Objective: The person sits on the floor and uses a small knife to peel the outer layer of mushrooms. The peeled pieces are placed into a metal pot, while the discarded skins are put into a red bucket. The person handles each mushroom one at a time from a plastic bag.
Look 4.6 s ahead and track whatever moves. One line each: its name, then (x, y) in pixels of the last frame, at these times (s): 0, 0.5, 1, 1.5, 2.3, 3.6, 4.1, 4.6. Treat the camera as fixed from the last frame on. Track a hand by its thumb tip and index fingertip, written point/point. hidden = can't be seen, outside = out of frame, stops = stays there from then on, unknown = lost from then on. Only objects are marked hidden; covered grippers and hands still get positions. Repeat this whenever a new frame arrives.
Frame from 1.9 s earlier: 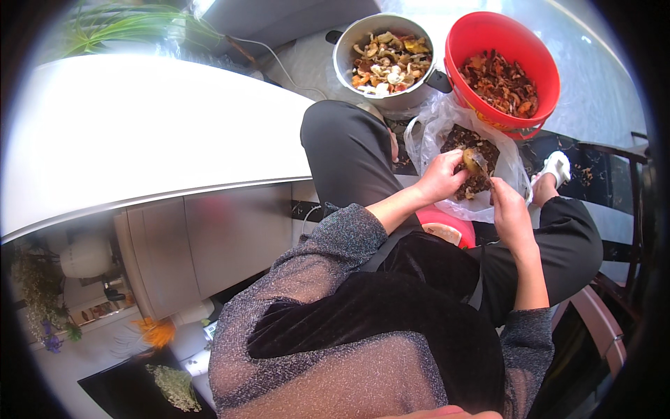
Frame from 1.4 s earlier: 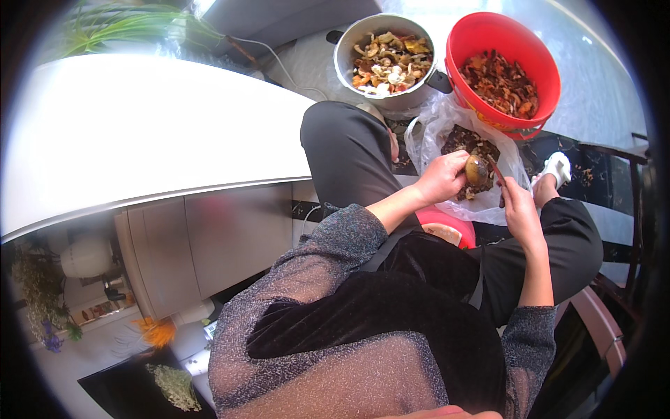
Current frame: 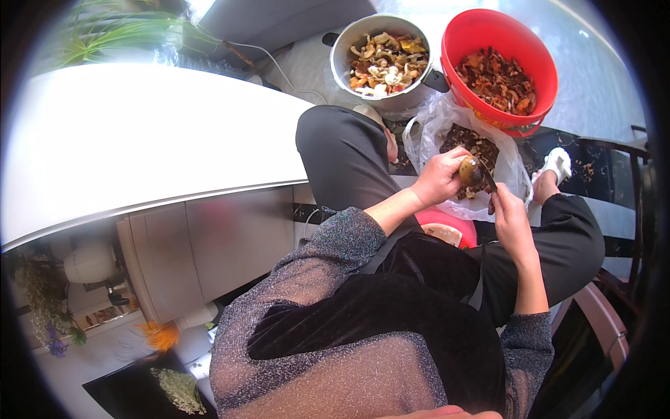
brown-capped mushroom: (470, 172) (468, 168) (474, 181) (474, 182) (474, 182) (474, 193) (470, 174) (470, 176)
small knife: (490, 181) (489, 183) (490, 185) (491, 188) (485, 194) (495, 182) (492, 183) (491, 187)
left hand: (464, 174)/(473, 164) (470, 173)/(475, 162) (471, 182)/(477, 172) (468, 182)/(477, 172) (465, 183)/(468, 177) (470, 190)/(473, 186) (462, 173)/(470, 164) (464, 173)/(473, 165)
right hand: (495, 195)/(491, 190) (493, 197)/(489, 194) (500, 199)/(497, 189) (500, 201)/(497, 196) (498, 210)/(493, 200) (488, 194)/(491, 191) (495, 195)/(491, 187) (493, 199)/(489, 199)

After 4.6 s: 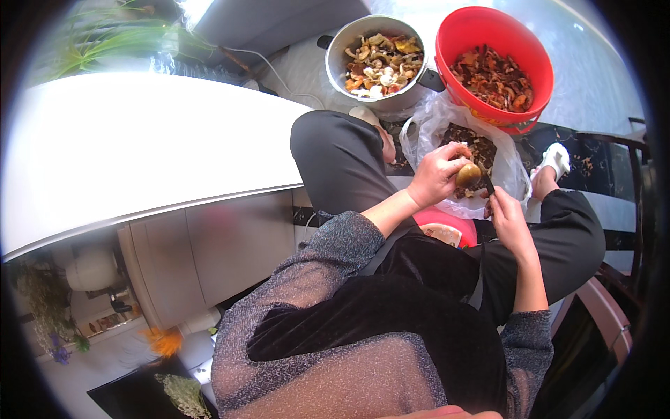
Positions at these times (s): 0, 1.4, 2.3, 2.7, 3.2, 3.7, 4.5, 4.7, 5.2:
brown-capped mushroom: (468, 175) (437, 138) (472, 147) (479, 168) (472, 169) (464, 177) (465, 174) stops
small knife: (489, 185) (483, 158) (505, 158) (504, 186) (502, 181) (478, 178) stops
left hand: (462, 172)/(470, 164) (439, 142)/(448, 138) (467, 186)/(467, 186) (467, 178)/(472, 167) (468, 177)/(469, 177) (464, 174)/(469, 176) (461, 178)/(459, 173) stops
right hand: (491, 197)/(487, 198) (476, 168)/(477, 168) (495, 159)/(494, 158) (488, 167)/(491, 170) (494, 169)/(489, 168) (482, 187)/(479, 184) (489, 187)/(487, 188) stops

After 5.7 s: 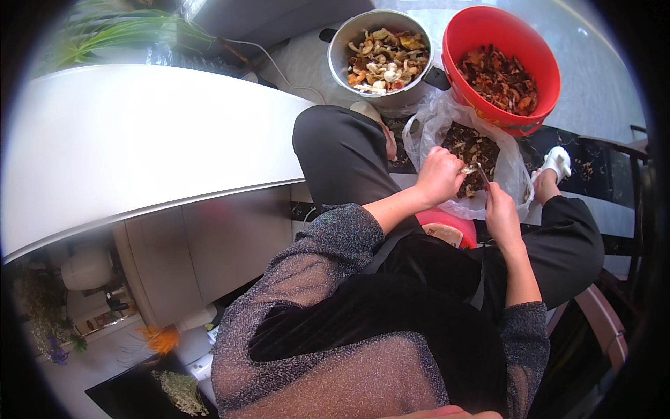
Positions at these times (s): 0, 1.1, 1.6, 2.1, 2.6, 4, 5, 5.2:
brown-capped mushroom: (467, 171) (467, 168) (465, 169) (466, 169) (468, 170) (469, 169) (460, 182) (460, 183)
right hand: (492, 191)/(490, 190) (486, 194)/(485, 182) (486, 207)/(483, 181) (490, 206)/(488, 179) (493, 206)/(490, 181) (497, 194)/(496, 178) (484, 194)/(482, 177) (485, 193)/(483, 178)

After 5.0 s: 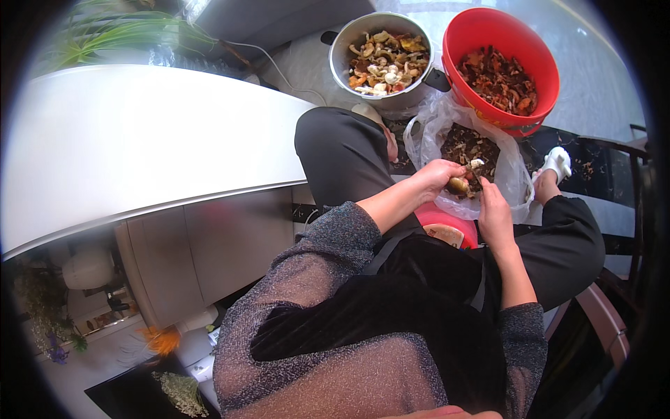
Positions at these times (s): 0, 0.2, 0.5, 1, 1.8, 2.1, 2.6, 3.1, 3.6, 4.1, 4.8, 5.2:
brown-capped mushroom: (461, 182) (461, 184) (459, 185) (461, 187) (469, 181) (460, 190) (460, 194) (460, 195) (462, 194) (464, 193) stops
small knife: (478, 179) (480, 178) (481, 180) (494, 175) (491, 164) (490, 174) (477, 189) (484, 183) (487, 181) (485, 181) (476, 185) (487, 180)
left hand: (463, 169)/(468, 176) (463, 171)/(469, 179) (463, 173)/(469, 182) (464, 175)/(470, 183) (467, 182)/(466, 182) (465, 179)/(469, 185) (465, 180)/(471, 187) (464, 183)/(472, 191) (465, 182)/(473, 192) (466, 180)/(474, 184) (465, 183)/(476, 186) (469, 183)/(478, 188)
right hand: (485, 194)/(482, 177) (486, 193)/(483, 178) (486, 191)/(483, 180) (490, 181)/(489, 174) (483, 170)/(481, 169) (493, 184)/(490, 177) (484, 198)/(483, 195) (493, 196)/(490, 192) (494, 194)/(492, 189) (492, 195)/(490, 181) (485, 199)/(483, 184) (492, 193)/(491, 176)

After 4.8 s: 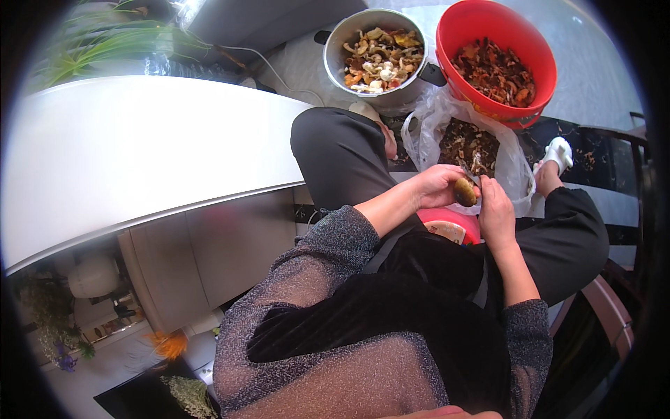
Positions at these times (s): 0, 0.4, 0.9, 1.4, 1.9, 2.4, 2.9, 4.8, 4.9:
small knife: (475, 180) (487, 174) (479, 177) (485, 175) (483, 175) (479, 178) (489, 172) stops
left hand: (464, 179)/(476, 181) (468, 178)/(478, 183) (468, 178)/(476, 184) (467, 178)/(475, 186) (468, 180)/(473, 191) (467, 178)/(473, 188) (468, 177)/(476, 187) (465, 185)/(463, 195) (465, 184)/(463, 194)
right hand: (485, 194)/(483, 178) (492, 187)/(490, 170) (488, 191)/(486, 175) (493, 189)/(490, 175) (492, 190)/(491, 176) (488, 192)/(485, 176) (495, 186)/(492, 171) stops

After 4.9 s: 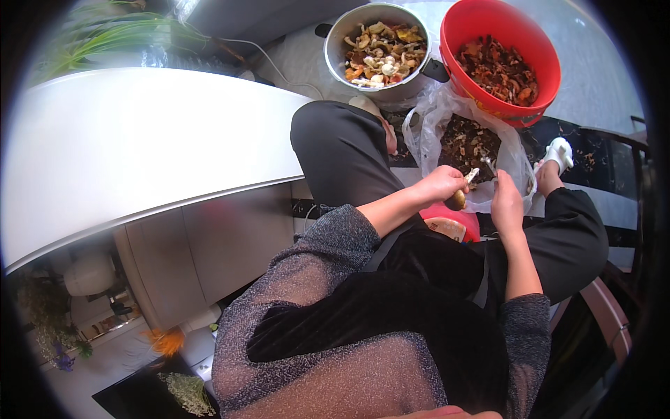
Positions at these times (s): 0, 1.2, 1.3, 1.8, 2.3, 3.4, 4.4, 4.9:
brown-capped mushroom: (461, 193) (458, 193) (457, 193) (459, 194) (465, 171) (467, 172) (462, 202) (464, 193)
small knife: (492, 170) (474, 176) (473, 176) (478, 174) (477, 174) (494, 171) (490, 175) (495, 174)
left hand: (466, 182)/(464, 191) (465, 172)/(472, 178) (464, 174)/(472, 179) (465, 172)/(471, 180) (465, 174)/(463, 172) (467, 176)/(467, 175) (469, 182)/(475, 189) (466, 192)/(471, 188)
right hand: (497, 183)/(497, 173) (483, 188)/(481, 175) (482, 190)/(481, 175) (489, 188)/(487, 175) (487, 188)/(484, 173) (483, 175)/(480, 172) (480, 176)/(477, 177) (487, 173)/(483, 177)

